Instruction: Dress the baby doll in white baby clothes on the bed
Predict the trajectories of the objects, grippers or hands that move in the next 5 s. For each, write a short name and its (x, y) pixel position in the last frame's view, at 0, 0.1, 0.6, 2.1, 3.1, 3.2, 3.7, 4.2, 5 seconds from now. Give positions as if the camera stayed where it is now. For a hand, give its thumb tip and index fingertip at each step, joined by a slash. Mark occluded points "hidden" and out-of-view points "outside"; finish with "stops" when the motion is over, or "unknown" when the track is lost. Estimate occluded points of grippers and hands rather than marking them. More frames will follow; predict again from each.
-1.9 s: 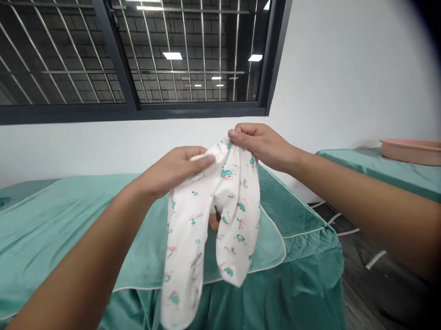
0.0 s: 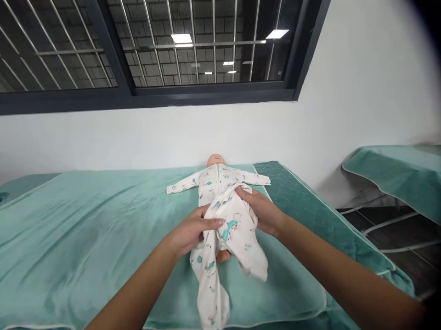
white patterned baby pants: (227, 234) (224, 233) (223, 256) (228, 227) (227, 221) (227, 221) (226, 223) (225, 230) (227, 229)
left hand: (224, 220)/(229, 212) (217, 208)/(222, 200) (226, 220)/(230, 223) (224, 199)/(229, 194) (221, 207)/(224, 198) (221, 208)/(223, 198) (219, 206)/(219, 199) (218, 202)/(215, 205) (221, 211)/(219, 207)
right hand: (235, 188)/(222, 189) (234, 189)/(220, 190) (236, 230)/(229, 230) (243, 200)/(243, 203) unknown

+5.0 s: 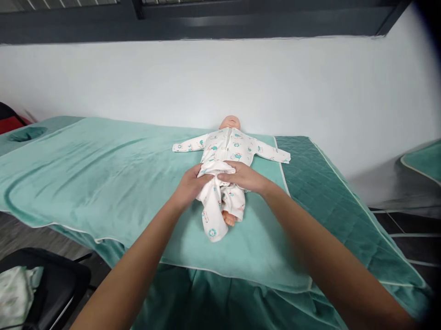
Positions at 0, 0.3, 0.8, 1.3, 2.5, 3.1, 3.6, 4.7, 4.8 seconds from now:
white patterned baby pants: (218, 195) (218, 204) (222, 209) (223, 219) (214, 204) (209, 202) (212, 199) (214, 195) (213, 195)
left hand: (215, 175)/(216, 171) (218, 190)/(218, 185) (219, 199)/(219, 204) (210, 226)/(212, 226) (200, 173)/(199, 173) (196, 183)/(195, 187) (189, 192)/(191, 192) (195, 187)/(193, 185) (193, 190)/(190, 188)
right hand: (218, 178)/(213, 172) (217, 194)/(210, 187) (217, 198)/(215, 192) (221, 207)/(220, 201) (214, 193)/(212, 189) (210, 199)/(213, 191) (216, 185)/(214, 184) (218, 179)/(218, 180) (215, 184)/(216, 179)

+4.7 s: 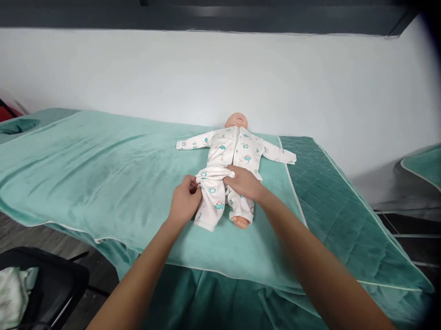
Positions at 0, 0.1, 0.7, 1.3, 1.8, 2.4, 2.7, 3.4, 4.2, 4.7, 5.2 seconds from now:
white patterned baby pants: (219, 194) (218, 195) (222, 196) (220, 194) (224, 196) (224, 196) (222, 195) (222, 195) (226, 181) (226, 186) (227, 190)
white patterned baby shirt: (235, 148) (235, 148) (235, 148) (235, 148) (233, 144) (259, 155) (259, 143) stops
left hand: (201, 186)/(199, 185) (200, 190)/(197, 187) (208, 187)/(206, 187) (193, 164)/(193, 166) (225, 155)/(224, 155) (183, 157)/(179, 155) (204, 172)/(204, 173) (201, 171)/(196, 172) (209, 152)/(204, 154) (211, 159)/(212, 155) (210, 165)/(215, 159)
right hand: (225, 178)/(225, 180) (222, 184)/(222, 179) (221, 187)/(218, 185) (224, 181)/(226, 174) (240, 163)/(241, 166) (289, 176)/(292, 181) (242, 178)/(245, 181) (247, 184)/(252, 181) (255, 152)/(260, 158) (252, 168)/(253, 163) (251, 166)/(252, 160)

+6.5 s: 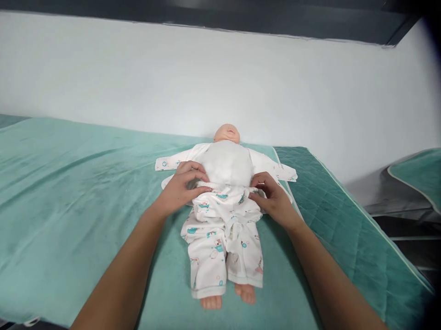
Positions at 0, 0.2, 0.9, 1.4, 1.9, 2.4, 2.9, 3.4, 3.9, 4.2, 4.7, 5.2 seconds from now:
white patterned baby pants: (224, 231) (224, 231) (223, 218) (223, 218) (225, 218) (224, 218) (224, 219) (226, 216) (221, 216) (230, 218) (227, 215) (222, 216)
baby doll: (226, 183) (226, 183) (226, 183) (226, 183) (226, 183) (226, 183) (225, 179) (226, 177) stops
left hand: (211, 188)/(208, 184) (212, 192)/(208, 186) (208, 158)/(203, 160) (208, 158)/(205, 163) (201, 182)/(203, 175) (200, 185)/(203, 175) (202, 182)/(207, 180) (210, 178)/(214, 168) (207, 177)/(212, 166) (208, 178)/(213, 168) (208, 175)/(210, 163) (212, 169)/(214, 160)
right hand: (249, 193)/(253, 189) (247, 195)/(255, 191) (251, 165)/(254, 167) (250, 169)/(252, 167) (250, 177)/(253, 181) (250, 186)/(253, 181) (249, 182)/(249, 179) (249, 181)/(244, 174) (248, 176)/(246, 171) (247, 175)/(249, 172) (248, 176)/(248, 170) (251, 173)/(250, 171)

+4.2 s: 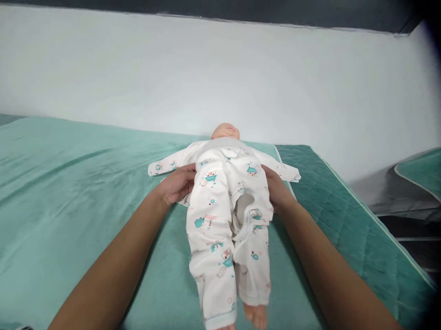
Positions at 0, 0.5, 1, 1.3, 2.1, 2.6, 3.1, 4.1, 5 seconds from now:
white patterned baby pants: (229, 222) (226, 219) (220, 219) stops
left hand: (205, 180)/(211, 168) (205, 176)/(208, 163) (209, 169)/(212, 160) (208, 173)/(211, 161) (203, 166)/(200, 160) (198, 158)/(197, 154) (198, 159)/(198, 158) (210, 149)/(209, 148) (217, 145)/(210, 149)
right hand: (247, 176)/(249, 173) (248, 176)/(247, 171) (251, 174)/(250, 171) (252, 173)/(248, 172) (257, 174)/(253, 169) (254, 173)/(255, 166) (253, 173)/(250, 169) (251, 165)/(250, 163) (245, 160)/(248, 163)

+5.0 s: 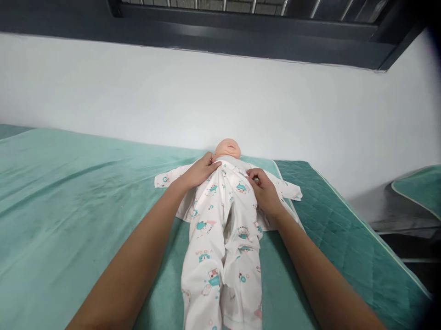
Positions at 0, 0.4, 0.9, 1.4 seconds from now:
white patterned baby pants: (223, 238) (226, 233) (223, 226) (222, 227)
left hand: (220, 162)/(214, 165) (220, 163)/(217, 165) (214, 156)/(211, 159) (208, 164)/(212, 164)
right hand: (248, 177)/(250, 180) (246, 169)/(246, 172) (244, 162)/(245, 167) (252, 173)/(242, 166)

